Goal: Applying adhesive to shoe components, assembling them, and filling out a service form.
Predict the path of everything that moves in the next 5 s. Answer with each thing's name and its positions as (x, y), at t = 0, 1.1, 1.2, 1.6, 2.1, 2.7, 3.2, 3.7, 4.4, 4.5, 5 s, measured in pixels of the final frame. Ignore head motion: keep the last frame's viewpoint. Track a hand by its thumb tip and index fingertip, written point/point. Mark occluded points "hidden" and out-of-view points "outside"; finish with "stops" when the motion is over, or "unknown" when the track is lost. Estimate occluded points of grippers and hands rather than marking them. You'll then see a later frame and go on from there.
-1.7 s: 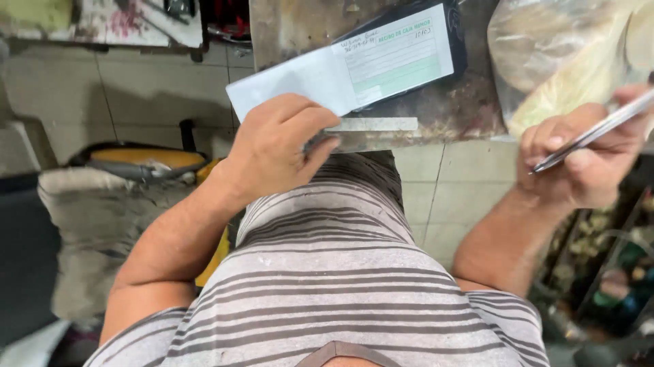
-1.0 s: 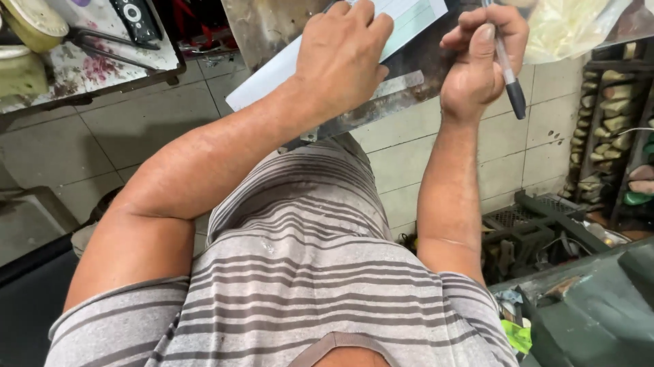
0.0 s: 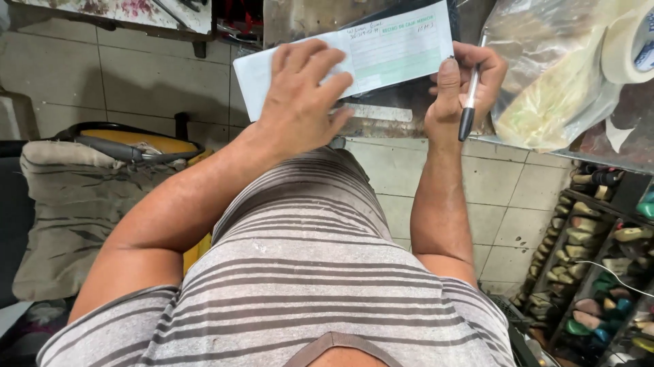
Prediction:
white and green receipt booklet: (345, 63) (361, 62) (361, 62) (362, 65) (365, 65) (359, 57) (351, 60) stops
clear ballpoint pen with black cap: (473, 86) (477, 90) (478, 88) (477, 90) (488, 93) (485, 84) (483, 86) (483, 91) hidden hidden hidden
left hand: (349, 105)/(342, 83) (319, 99)/(320, 44) (319, 102)/(317, 51) (320, 101)/(317, 58) (320, 101)/(313, 59) (316, 111)/(320, 51) (351, 66)/outside outside (454, 55)/outside unknown
right hand: (451, 62)/(464, 52) (453, 63)/(470, 56) (453, 62)/(470, 56) (452, 64)/(470, 58) (456, 59)/(475, 53) (457, 55)/(475, 49) (456, 61)/(475, 53) (458, 63)/(476, 53) (455, 75)/(483, 49) (455, 74)/(484, 49) (452, 64)/(477, 45)

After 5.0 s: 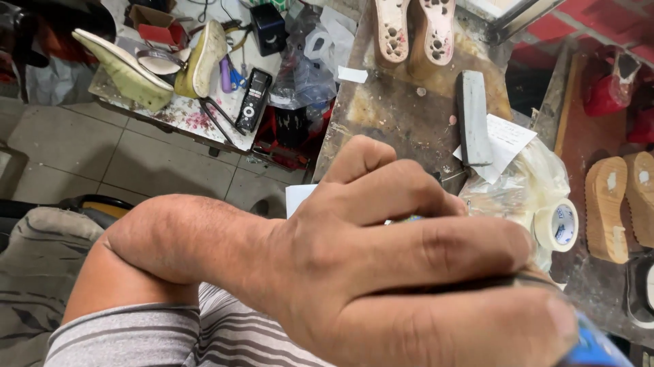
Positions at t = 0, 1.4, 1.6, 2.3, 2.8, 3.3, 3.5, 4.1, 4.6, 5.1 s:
white and green receipt booklet: (300, 197) (300, 197) (300, 197) (300, 197) (300, 197) (353, 210) (359, 209) (360, 216) (356, 210) (379, 225)
clear ballpoint pen with black cap: hidden hidden hidden (459, 245) (457, 245) (450, 241) (435, 236) (432, 227) (439, 228) (460, 249)
blue patterned coffee mug: (572, 336) outside (476, 188) (440, 119) (432, 121) stops
left hand: (450, 288)/(542, 297) outside (441, 231)/(475, 139) (433, 149)/(427, 95) (361, 49)/(361, 61) (376, 249)/(383, 221) (377, 254)/(384, 224) (371, 258)/(380, 227) (368, 255)/(377, 226) (363, 234)/(365, 226)
right hand: (434, 222)/(451, 213) (461, 192)/(471, 191) (448, 222)/(457, 221) (442, 223)/(452, 220) (440, 223)/(450, 219) (435, 215)/(450, 215) (417, 214)/(437, 213) (409, 213)/(428, 207) (421, 211)/(445, 208) (447, 228)/(461, 225)

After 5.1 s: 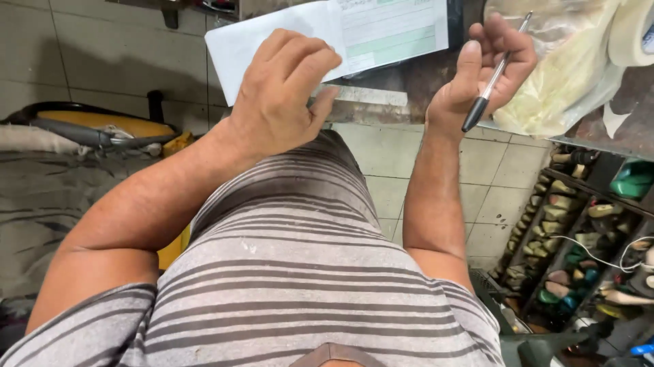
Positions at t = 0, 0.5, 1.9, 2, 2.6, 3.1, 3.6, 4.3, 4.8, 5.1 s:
white and green receipt booklet: (332, 39) (331, 30) (331, 31) (332, 31) (332, 34) (333, 37) (331, 38) (329, 36) (302, 29) (309, 37)
clear ballpoint pen with black cap: (496, 74) (501, 66) (473, 75) (476, 74) (484, 68) (484, 72) (491, 82) (471, 93) (485, 82) (484, 85)
left hand: (335, 74)/(333, 58) (370, 63)/(379, 11) (345, 93)/(343, 50) (346, 92)/(341, 50) (351, 105)/(340, 60) (348, 106)/(339, 59) (352, 108)/(341, 59) (350, 108)/(342, 52) (360, 92)/(361, 27) (332, 108)/(334, 100)
right hand: (477, 42)/(503, 29) (479, 40)/(505, 31) (456, 29)/(483, 18) (458, 31)/(483, 18) (465, 29)/(485, 18) (464, 33)/(481, 26) (474, 38)/(492, 33) (462, 40)/(479, 31) (467, 36)/(482, 30) (468, 37)/(484, 34)

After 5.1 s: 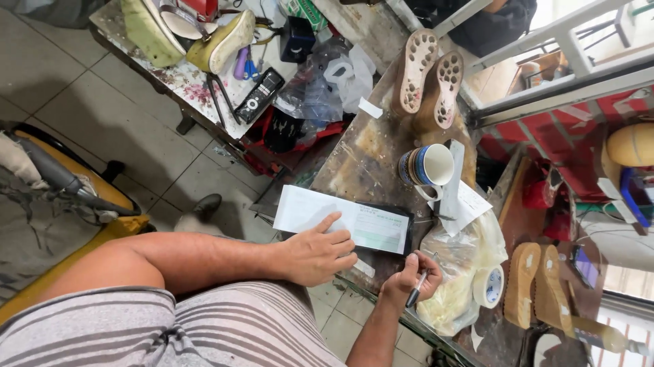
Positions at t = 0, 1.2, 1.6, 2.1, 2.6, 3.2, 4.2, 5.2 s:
left hand: (339, 263)/(344, 259) (335, 260)/(339, 256) (336, 262)/(340, 258) (331, 273)/(345, 260) (343, 175)/(353, 95) (363, 149)/(359, 146) (246, 316)/(324, 330) outside

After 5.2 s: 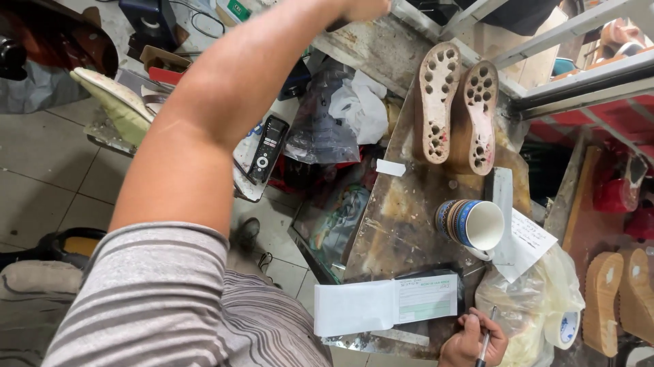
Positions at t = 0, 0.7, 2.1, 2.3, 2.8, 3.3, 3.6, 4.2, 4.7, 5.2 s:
white and green receipt booklet: (388, 304) (388, 304) (386, 303) (389, 299) (392, 322) (384, 309) (379, 307) (380, 307) (387, 315) (381, 310)
clear ballpoint pen with black cap: (485, 344) (480, 357) (486, 359) (489, 366) (430, 345) outside (443, 348) (436, 334) (456, 333) (458, 323)
left hand: (419, 35)/outside outside (404, 322)/(402, 312) (405, 319)/(404, 304) (381, 331)/(397, 322) (388, 340)/(383, 315) (383, 353)/(387, 311) (377, 360)/(388, 312) (387, 361)/(392, 317) (398, 280)/(392, 262)
right hand: (475, 316)/(481, 319) (473, 324)/(477, 326) (476, 339)/(484, 339) (480, 346)/(486, 343) (422, 336)/(423, 333) (463, 344)/(468, 344) (411, 318)/(416, 332) (412, 312)/(412, 318) (428, 304)/(436, 312) (449, 297)/(449, 292)

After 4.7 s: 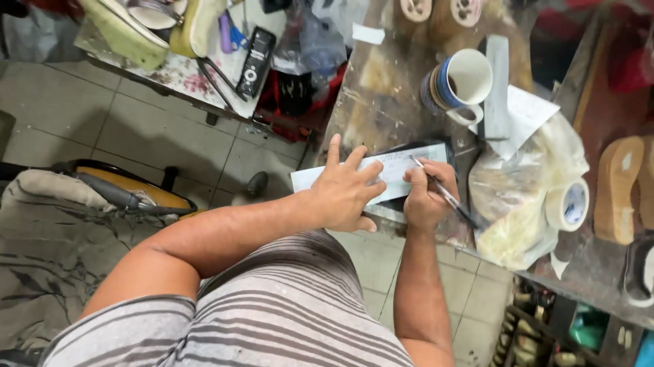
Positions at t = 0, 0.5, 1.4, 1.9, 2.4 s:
clear ballpoint pen with black cap: (445, 192) (450, 189) (451, 189) (453, 202) (433, 178)
left hand: (374, 228)/(379, 186) (385, 149)/(377, 130) (382, 148)/(380, 126) unknown
right hand: (416, 166)/(423, 173) (440, 163)/(440, 159) (449, 167)/(447, 160) (435, 177)/(432, 177) (405, 162)/(407, 164)

